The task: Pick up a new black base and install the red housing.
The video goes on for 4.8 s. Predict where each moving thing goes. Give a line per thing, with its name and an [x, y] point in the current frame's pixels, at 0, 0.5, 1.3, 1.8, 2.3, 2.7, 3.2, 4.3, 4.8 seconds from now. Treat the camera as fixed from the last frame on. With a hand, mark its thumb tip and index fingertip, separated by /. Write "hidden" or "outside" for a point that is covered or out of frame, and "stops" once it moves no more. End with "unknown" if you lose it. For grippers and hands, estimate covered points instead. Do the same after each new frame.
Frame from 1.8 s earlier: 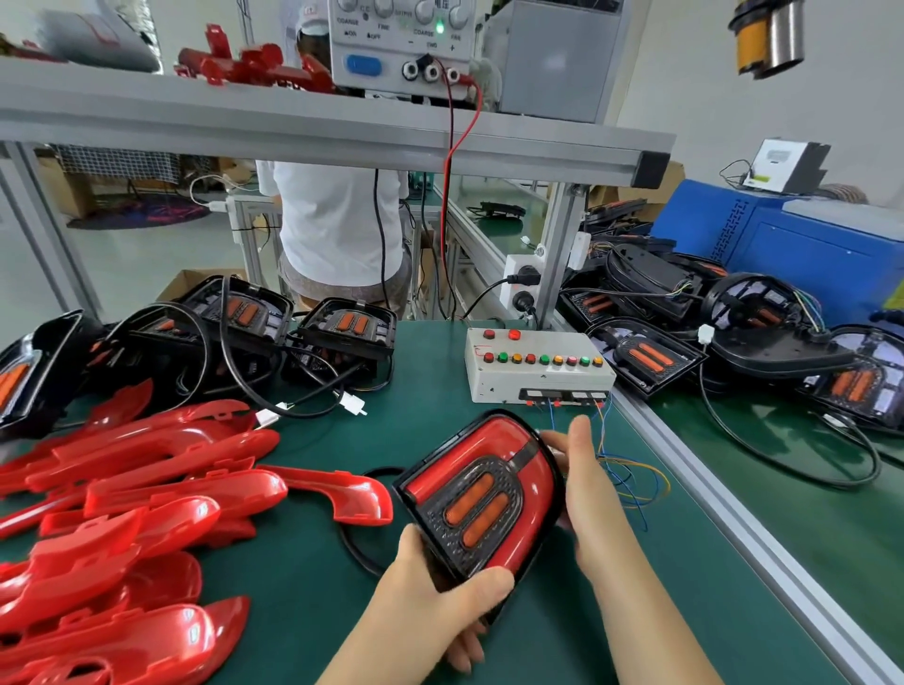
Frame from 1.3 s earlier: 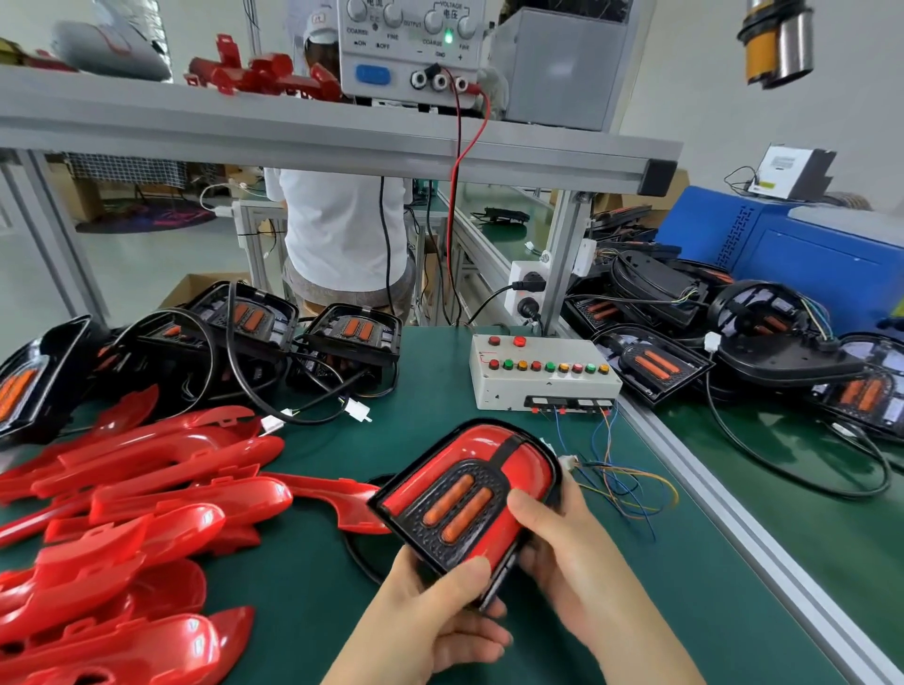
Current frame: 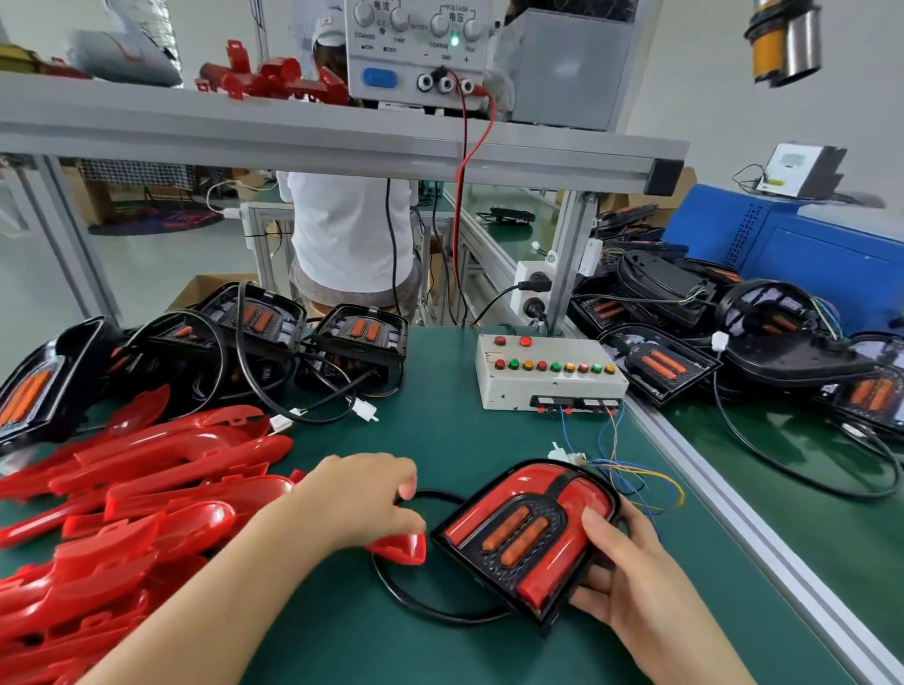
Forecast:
black tail light base with cable: [525, 537] [536, 546] [486, 519] [480, 509] [473, 512] [463, 513] [459, 524] [463, 513] [460, 512]
curved red housing piece: [565, 551] [576, 564] [531, 521] [520, 484] [556, 456] [523, 502] [517, 535] [510, 536] [510, 538]
curved red housing piece: [388, 544] [367, 451] [344, 456] stops
left hand: [424, 514]/[410, 490] [355, 436]/[364, 433] [492, 444]/[468, 430] [489, 431]/[453, 407] [485, 438]/[460, 420] [483, 439]/[465, 419] [497, 450]/[484, 412] [527, 554]/[473, 545] [538, 587]/[494, 565]
right hand: [574, 525]/[577, 483] [583, 553]/[587, 497] [482, 542]/[570, 437] [498, 528]/[521, 442] [561, 485]/[559, 432] [503, 502]/[524, 461] [504, 451]/[507, 458] [547, 472]/[501, 490] [552, 471]/[506, 482]

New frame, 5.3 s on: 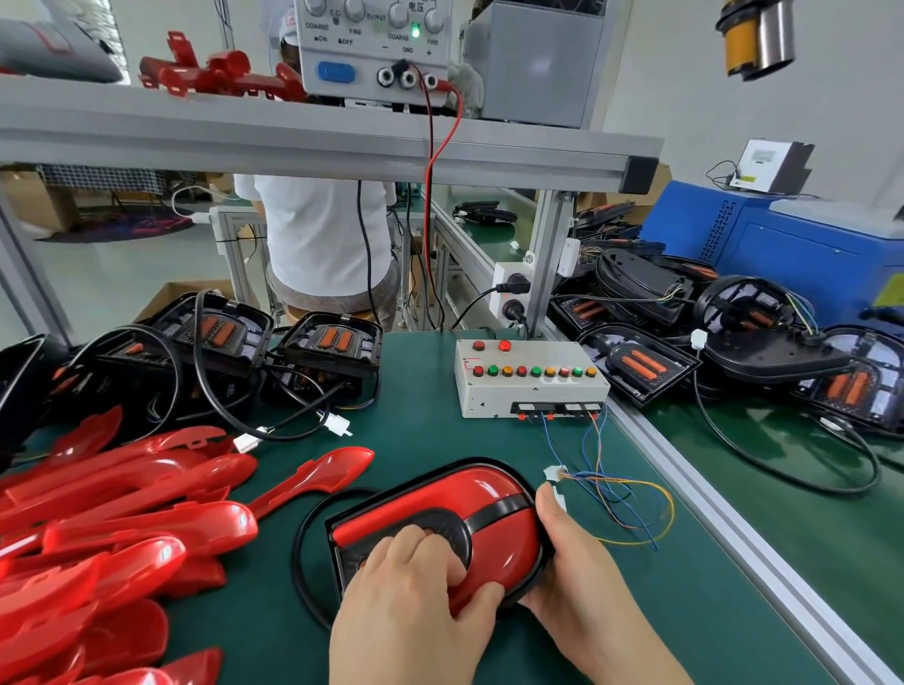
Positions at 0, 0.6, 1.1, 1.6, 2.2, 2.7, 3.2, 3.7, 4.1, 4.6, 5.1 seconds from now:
black tail light base with cable: [435, 537] [431, 538] [422, 540] [450, 520] [447, 524] [443, 530] [422, 509] [444, 513] [540, 541] [559, 539] [430, 537]
curved red housing piece: [490, 562] [489, 562] [486, 559] [490, 554] [496, 558] [499, 554] [484, 518] [508, 520] [596, 566] [598, 577] [458, 566]
left hand: [517, 601]/[469, 600] [514, 573]/[455, 590] [491, 586]/[454, 604] [440, 581]/[407, 532] [461, 638]/[436, 546] [462, 653]/[448, 541] [480, 605]/[434, 506] [496, 616]/[439, 490] [441, 527]/[442, 516] [411, 474]/[414, 470] [480, 463]/[457, 477]
right hand: [536, 486]/[486, 498] [512, 499]/[484, 502] [503, 495]/[481, 488] [528, 496]/[503, 478] [533, 476]/[495, 465] [532, 494]/[501, 465] [445, 587]/[413, 554] [508, 489]/[438, 512] [617, 496]/[550, 511] [618, 488]/[513, 506] [479, 541]/[441, 557]

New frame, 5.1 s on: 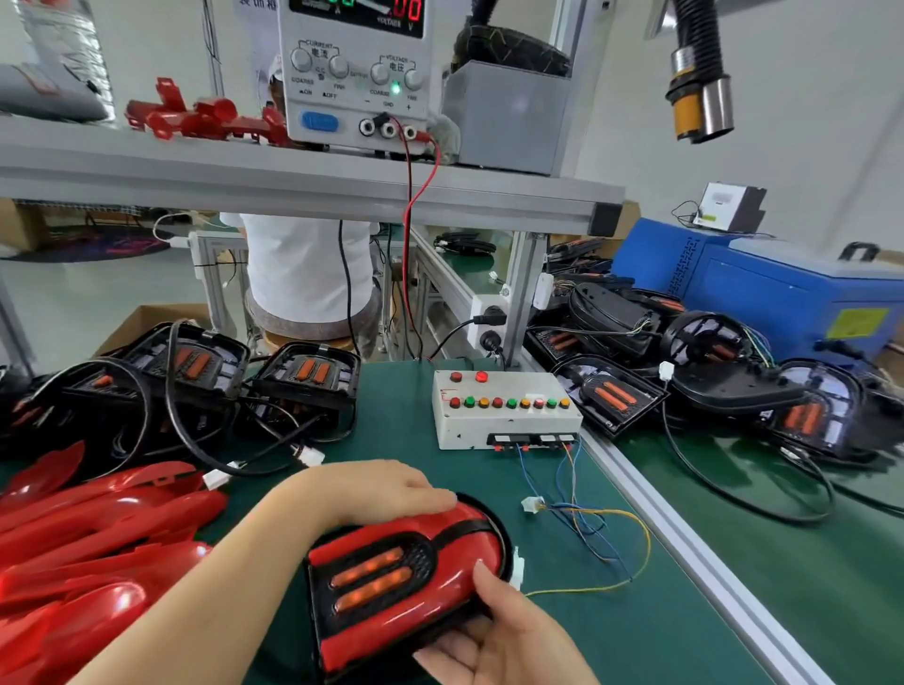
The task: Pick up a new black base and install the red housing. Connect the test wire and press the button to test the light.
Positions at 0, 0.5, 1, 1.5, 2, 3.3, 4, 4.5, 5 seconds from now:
black tail light base with cable: [403, 579] [367, 515] [378, 530] [355, 499] [355, 499] [355, 499] [380, 509] [389, 526] [388, 526]
curved red housing piece: [431, 607] [393, 538] [398, 537] [394, 543] [394, 543] [394, 543] [412, 516] [423, 539] [425, 539]
test wires with white connector: [534, 504] [534, 504] [534, 504] [533, 504] [527, 482] [487, 549] [497, 601] stops
left hand: [455, 499]/[432, 513] [393, 444]/[392, 461] [454, 469]/[431, 469] [461, 449]/[450, 473] [488, 485]/[490, 490] [471, 534]/[454, 546] [349, 470]/[342, 463] [349, 496]/[366, 468] [361, 482]/[363, 497]
right hand: [452, 581]/[414, 598] [536, 560]/[487, 508] [482, 584]/[487, 566] [540, 487]/[553, 479] [541, 500]/[528, 503] [490, 546]/[486, 552] [513, 448]/[499, 440] [480, 422]/[454, 386] [512, 410]/[495, 372]

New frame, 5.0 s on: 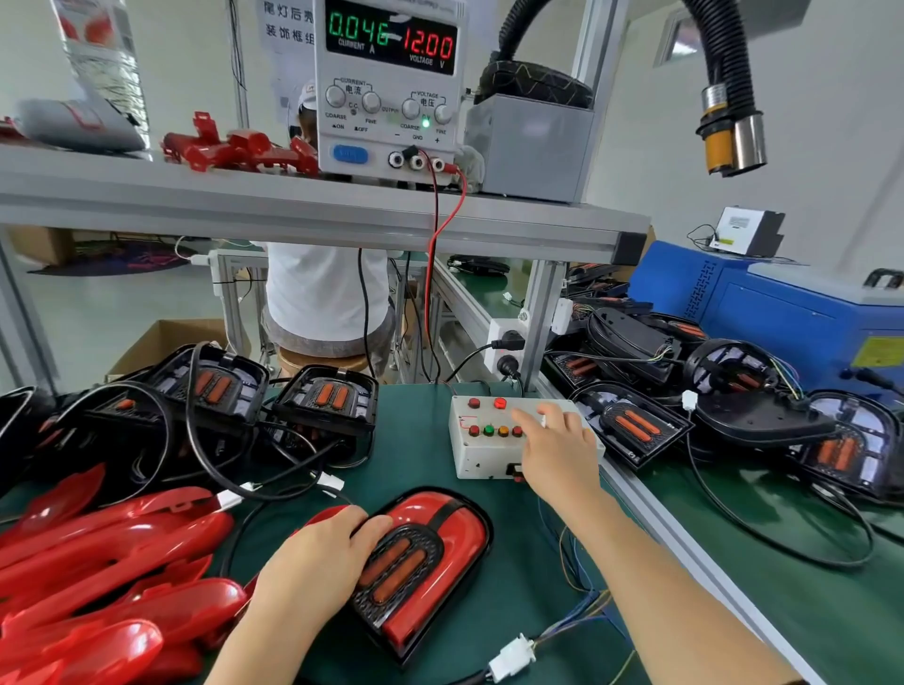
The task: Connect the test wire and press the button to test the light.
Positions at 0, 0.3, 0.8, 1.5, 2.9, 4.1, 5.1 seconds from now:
black tail light base with cable: [410, 565] [408, 565] [412, 564] [412, 569] [406, 568] [468, 495] [470, 497]
curved red housing piece: [445, 576] [444, 576] [443, 577] [442, 579] [442, 575] [494, 525] [506, 521]
left hand: [380, 515]/[381, 529] [375, 516]/[380, 524] [382, 510]/[379, 524] [382, 514]/[379, 528] [381, 513]/[377, 525] [437, 558]/[438, 550] [472, 554]/[451, 550]
right hand: [532, 440]/[515, 400] [533, 455]/[502, 413] [578, 447]/[568, 410] [589, 453]/[573, 413] [505, 453]/[470, 416] [523, 490]/[489, 488] [495, 521]/[483, 496]

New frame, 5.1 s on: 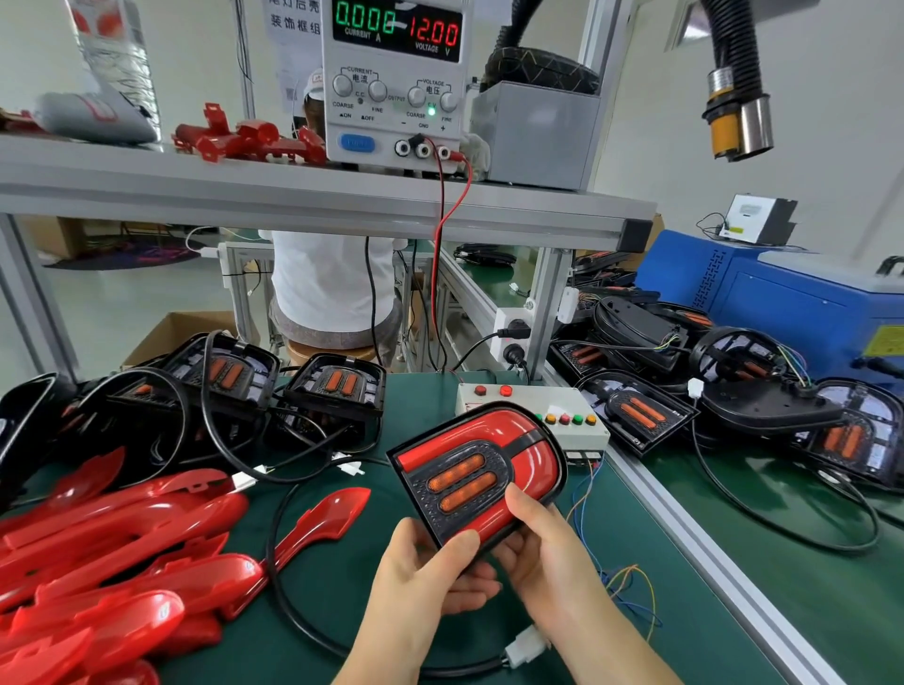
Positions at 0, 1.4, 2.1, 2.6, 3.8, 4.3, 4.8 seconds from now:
black tail light base with cable: [476, 476] [477, 465] [441, 514] [442, 510] [444, 499] [442, 512] [450, 546]
curved red housing piece: [511, 501] [516, 490] [466, 543] [470, 530] [472, 515] [468, 527] [463, 507]
test wires with white connector: [537, 640] [537, 640] [548, 638] [542, 638] [600, 542] stops
left hand: [478, 533]/[457, 529] [465, 527]/[456, 510] [409, 531]/[402, 549] [434, 510]/[386, 517] [463, 502]/[446, 479] [442, 502]/[450, 479] [453, 519]/[470, 490]
right hand: [500, 501]/[488, 479] [472, 496]/[439, 503] [547, 634]/[522, 590] [529, 608]/[507, 592] [499, 496]/[524, 477] [500, 507]/[483, 522] [511, 510]/[471, 521]

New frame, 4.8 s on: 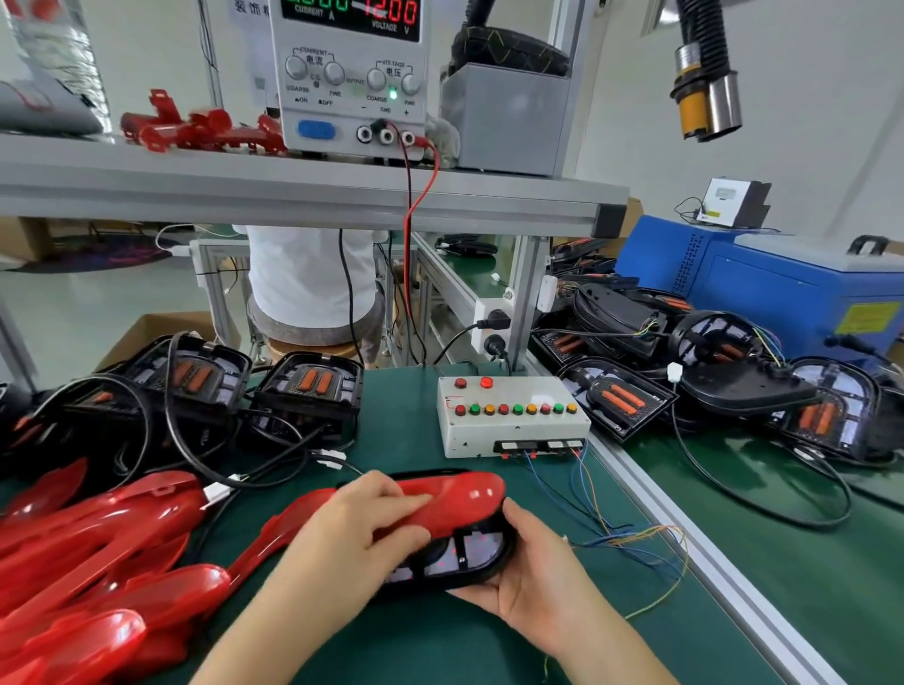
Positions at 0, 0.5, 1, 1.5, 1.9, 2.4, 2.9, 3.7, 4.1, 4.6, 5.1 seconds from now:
black tail light base with cable: [431, 544] [416, 531] [418, 531] [422, 531] [424, 530] [448, 508] [454, 502] [453, 495] [449, 494] [480, 517] [520, 573]
curved red housing piece: [441, 504] [457, 550] [459, 562] [469, 560] [471, 559] [479, 542] [487, 535] [498, 516] [498, 511] [520, 534] [565, 590]
left hand: [430, 518]/[447, 487] [433, 625]/[444, 554] [448, 609]/[449, 563] [453, 600]/[457, 561] [450, 596]/[452, 559] [427, 522]/[389, 477] [431, 567]/[418, 518] [464, 590]/[441, 510] [467, 584]/[435, 497] [379, 540]/[362, 521] [267, 549]/[259, 525]
right hand: [492, 504]/[452, 517] [500, 504]/[446, 515] [494, 508]/[466, 497] [492, 512]/[476, 488] [487, 517]/[481, 484] [516, 499]/[500, 476] [509, 494]/[508, 466] [445, 568]/[438, 526] [449, 547]/[438, 519] [520, 514]/[499, 491] [557, 555]/[534, 538]

